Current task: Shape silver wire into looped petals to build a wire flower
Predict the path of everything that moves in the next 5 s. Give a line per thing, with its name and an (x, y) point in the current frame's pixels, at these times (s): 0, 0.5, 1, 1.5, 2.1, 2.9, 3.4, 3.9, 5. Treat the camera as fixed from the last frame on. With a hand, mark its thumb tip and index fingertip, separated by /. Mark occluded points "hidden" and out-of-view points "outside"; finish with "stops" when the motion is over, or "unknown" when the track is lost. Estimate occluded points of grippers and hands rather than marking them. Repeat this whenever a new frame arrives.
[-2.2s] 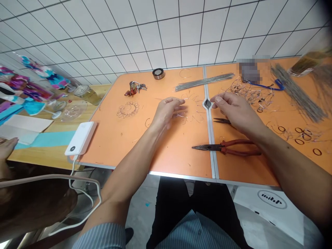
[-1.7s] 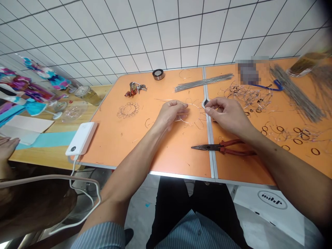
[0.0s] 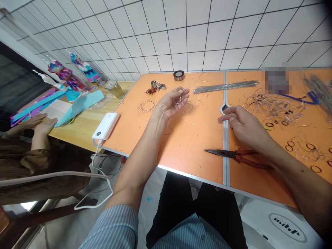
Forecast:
silver wire ring with looped petals: (191, 105) (198, 110) (200, 109) (199, 108) (199, 109) (197, 115) (195, 116) (195, 115) (193, 103)
wire flower with dark bindings: (284, 109) (284, 109) (284, 109) (284, 109) (284, 109) (282, 108) (311, 100) outside (305, 38)
left hand: (183, 90)/(181, 89) (192, 97)/(191, 95) (194, 98)/(192, 96) (192, 101)/(192, 97) (191, 103)/(193, 99) (192, 108)/(191, 103) (191, 109)/(190, 104) (191, 110)/(190, 108) (286, 49)/(266, 47)
right hand: (226, 118)/(224, 114) (221, 119)/(221, 122) (223, 120)/(216, 120) (218, 125)/(217, 126) (217, 126)/(217, 129) (305, 104)/(314, 111) (323, 97)/(327, 96) (329, 79)/outside outside

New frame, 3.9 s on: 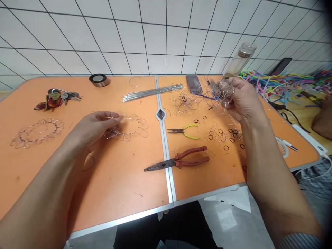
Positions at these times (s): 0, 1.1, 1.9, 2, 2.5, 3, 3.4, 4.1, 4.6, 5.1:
silver wire ring with looped petals: (128, 127) (89, 120) stops
wire flower with dark bindings: (220, 94) (177, 42) outside outside outside outside outside outside outside outside
left hand: (122, 122)/(119, 119) (171, 51)/(156, 46) outside outside (176, 8)/(165, 22) (141, 9)/(127, 1) (116, 4)/(137, 11) outside outside outside
right hand: (213, 80)/(223, 87) (215, 22)/outside outside unknown

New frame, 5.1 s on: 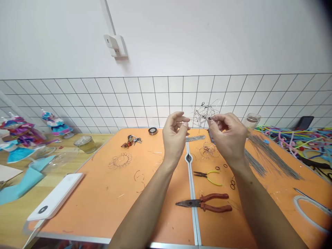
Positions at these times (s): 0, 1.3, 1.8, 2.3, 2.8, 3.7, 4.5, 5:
wire flower with dark bindings: (205, 116) (199, 120) (198, 122) (202, 123) (198, 122) (186, 132) (188, 130) (188, 127)
left hand: (189, 122)/(185, 115) (198, 124)/(191, 129) (197, 129)/(192, 130) (199, 135)/(197, 130) (195, 123)/(191, 128) (186, 128)/(183, 132) (184, 129)/(182, 132) (181, 123)/(180, 126)
right hand: (212, 120)/(210, 122) (203, 122)/(206, 123) (203, 124)/(205, 124) (202, 121)/(207, 124) (198, 124)/(206, 128) (185, 135)/(193, 137) (188, 131)/(196, 135) (189, 132)/(198, 134)

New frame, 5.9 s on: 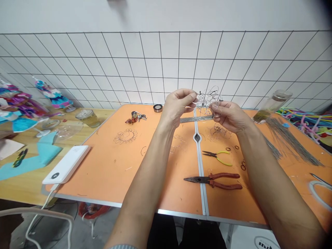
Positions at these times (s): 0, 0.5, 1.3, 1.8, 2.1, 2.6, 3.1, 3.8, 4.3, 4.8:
silver wire ring with looped petals: (179, 140) (179, 140) (179, 140) (179, 140) (174, 143) (177, 133) stops
wire flower with dark bindings: (208, 100) (208, 99) (222, 110) (228, 121) (232, 130) (241, 149) stops
left hand: (199, 93)/(195, 96) (202, 94)/(197, 96) (170, 100)/(166, 102) (169, 135)/(166, 137) (170, 140)/(169, 141) (167, 127)/(165, 130) (170, 127)/(170, 130) (168, 123)/(166, 123) (171, 127)/(170, 125) (171, 128)/(169, 126)
right hand: (209, 108)/(211, 109) (209, 107)/(214, 109) (228, 109)/(227, 110) unknown

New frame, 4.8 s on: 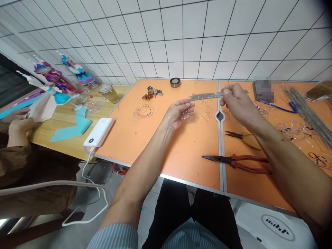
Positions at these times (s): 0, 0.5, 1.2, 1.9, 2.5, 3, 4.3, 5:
silver wire ring with looped petals: (201, 109) (202, 111) (204, 112) (209, 118) (208, 111) (200, 106) stops
left hand: (191, 104)/(189, 102) (190, 104)/(190, 101) (194, 105)/(193, 103) (197, 108)/(196, 105) (192, 104)/(191, 102) (186, 99)/(185, 96) (197, 105)/(194, 107) (197, 103)/(194, 105)
right hand: (220, 90)/(223, 95) (218, 96)/(218, 99) (214, 102)/(212, 103) (208, 105)/(210, 105) (215, 103)/(217, 91) (213, 97)/(212, 104) (210, 100)/(218, 102) (209, 100)/(219, 104)

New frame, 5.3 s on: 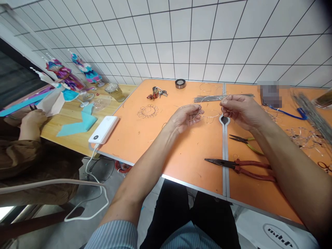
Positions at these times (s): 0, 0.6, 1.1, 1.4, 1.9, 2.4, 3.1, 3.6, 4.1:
silver wire ring with looped petals: (209, 109) (208, 110) (209, 109) (209, 109) (208, 110) (208, 112) (207, 117) stops
left hand: (200, 105)/(199, 108) (203, 107)/(200, 109) (200, 107)/(201, 107) (204, 109)/(202, 110) (203, 106)/(201, 109) (205, 107)/(201, 110) (210, 110)/(204, 114) stops
right hand: (216, 103)/(225, 107) (216, 101)/(224, 106) (218, 104)/(224, 106) (219, 104)/(225, 106) (216, 105)/(224, 108) (228, 95)/(226, 99) (216, 106)/(212, 109) (214, 107)/(211, 112) (216, 107)/(212, 109)

